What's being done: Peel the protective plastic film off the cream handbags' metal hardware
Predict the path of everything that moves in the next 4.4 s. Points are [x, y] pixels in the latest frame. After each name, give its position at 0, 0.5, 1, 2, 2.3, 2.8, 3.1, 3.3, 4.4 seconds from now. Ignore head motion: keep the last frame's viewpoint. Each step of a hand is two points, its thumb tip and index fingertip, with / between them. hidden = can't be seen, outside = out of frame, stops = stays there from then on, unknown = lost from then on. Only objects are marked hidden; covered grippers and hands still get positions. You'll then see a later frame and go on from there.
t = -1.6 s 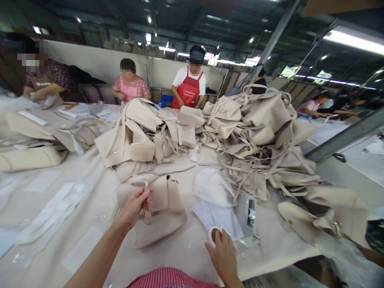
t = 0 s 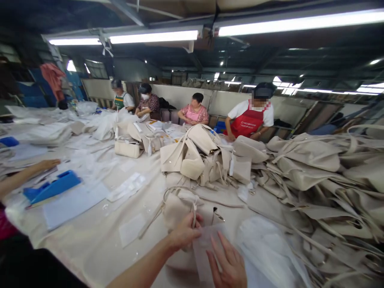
large white tissue sheet: [207, 252] [203, 258] [189, 242] [182, 239] [182, 243] [182, 243] [187, 239] [186, 241] [199, 230]
left hand: [203, 236]/[202, 222] [193, 225]/[195, 220] [187, 222]/[183, 219] [179, 241]/[177, 232] [177, 243]/[173, 246] [175, 253]/[175, 253] [169, 245]/[172, 244] [187, 237]/[187, 235] [204, 235]/[203, 246]
right hand: [213, 253]/[212, 239] [209, 244]/[206, 242] [194, 219]/[191, 218] [185, 221]/[189, 218] [188, 215]/[192, 210] [189, 214]/[192, 210] [192, 212]/[195, 208] [191, 210]/[193, 208] [204, 234]/[199, 228]

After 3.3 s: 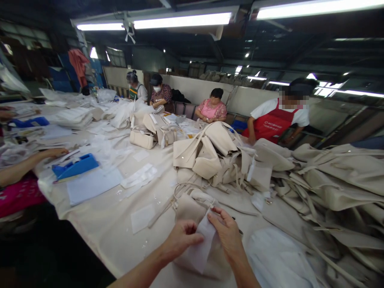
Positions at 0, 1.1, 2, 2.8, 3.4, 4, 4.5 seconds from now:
cream handbag: [201, 226] [203, 223] [202, 225] [201, 222] [201, 220] stops
large white tissue sheet: [201, 244] [214, 234] [223, 238] [223, 234] [223, 232] [223, 242] [220, 242]
left hand: [202, 240]/[201, 237] [220, 241]/[218, 251] [223, 251]/[230, 254] [220, 251]/[225, 257] [227, 250]/[232, 248] [226, 238]/[226, 233] [224, 228]/[221, 221]
right hand: [208, 212]/[209, 210] [220, 240]/[213, 231] [224, 256]/[234, 235] [219, 250]/[236, 235] [223, 250]/[239, 237] [229, 255]/[224, 252] [224, 259]/[222, 260]

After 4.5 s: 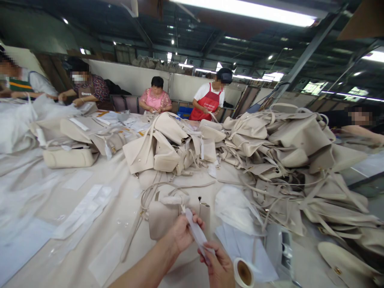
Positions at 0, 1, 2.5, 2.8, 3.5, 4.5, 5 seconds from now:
cream handbag: [175, 222] [178, 226] [178, 226] [176, 220] [178, 222] [187, 224] [188, 224]
large white tissue sheet: [197, 234] [180, 229] [177, 234] [177, 219] [176, 231] [178, 223] [178, 221]
left hand: [197, 219]/[194, 213] [184, 213]/[184, 221] [166, 247]/[168, 242] [178, 220]/[179, 217] [179, 212]/[178, 215] [179, 206]/[176, 205] [177, 205]/[176, 203]
right hand: [205, 248]/[204, 247] [196, 235]/[192, 231] [176, 207]/[181, 215] [175, 208]/[177, 214] [176, 209]/[176, 212] unknown

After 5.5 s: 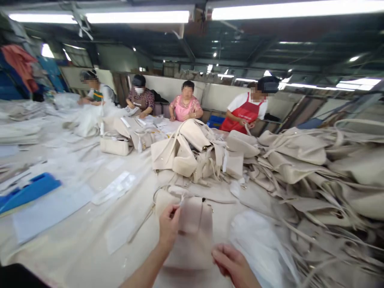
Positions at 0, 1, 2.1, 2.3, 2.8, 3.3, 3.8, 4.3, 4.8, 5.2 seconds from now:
cream handbag: [187, 228] [181, 222] [184, 222] [183, 230] [159, 205] [169, 229] [176, 219] [186, 216] stops
large white tissue sheet: [179, 208] [172, 238] [172, 243] [170, 246] [174, 153] hidden hidden hidden hidden hidden
left hand: [182, 208]/[183, 212] [178, 220]/[175, 221] [180, 229]/[177, 225] [175, 224]/[175, 223] [132, 202]/[137, 204] [160, 226]/[160, 224] [172, 209]/[170, 212] [181, 212]/[174, 217] [180, 211]/[174, 219] [178, 210]/[172, 218]
right hand: [205, 240]/[208, 255] [178, 218]/[181, 213] [192, 203]/[188, 205] [175, 204]/[175, 195] [213, 157]/[195, 153] [205, 189]/[195, 186] [202, 203]/[189, 195] [258, 235]/[253, 236] [263, 238]/[259, 240] [273, 242]/[269, 243]

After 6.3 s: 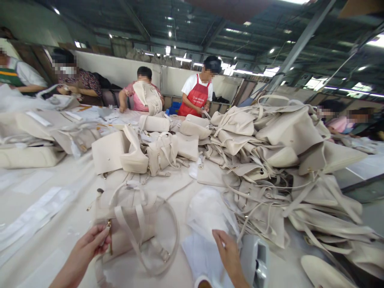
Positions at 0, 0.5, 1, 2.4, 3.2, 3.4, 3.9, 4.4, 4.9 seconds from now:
cream handbag: [127, 226] [128, 226] [127, 226] [122, 231] [120, 233] [121, 233] [119, 234] [119, 235] [111, 233]
small white tissue piece: hidden [214, 208] [208, 231] [103, 260] [96, 267] [96, 263] [98, 260] [96, 259] [94, 253]
left hand: [112, 228]/[110, 236] [111, 229]/[108, 240] [109, 230]/[108, 237] [105, 248]/[97, 259] [101, 256]/[96, 262] [101, 256]/[97, 263] [99, 255]/[98, 263] [92, 266]/[104, 265] [98, 251]/[100, 258]
right hand: [215, 234]/[211, 234] [215, 211]/[213, 213] [213, 224]/[209, 225] [103, 249]/[112, 240] [97, 258]/[105, 249] [98, 255]/[106, 248] [97, 252]/[104, 248] [95, 252]/[101, 254] [94, 245]/[98, 252]

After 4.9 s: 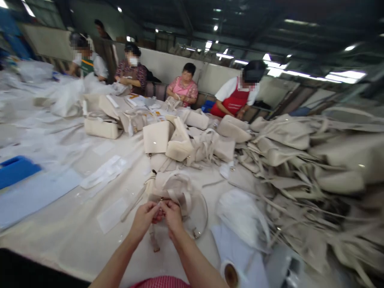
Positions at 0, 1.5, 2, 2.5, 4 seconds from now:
cream handbag: [169, 196] [176, 198] [178, 194] [176, 194] [174, 196]
small white tissue piece: [159, 206] [164, 199] [161, 205] [161, 203] [159, 206]

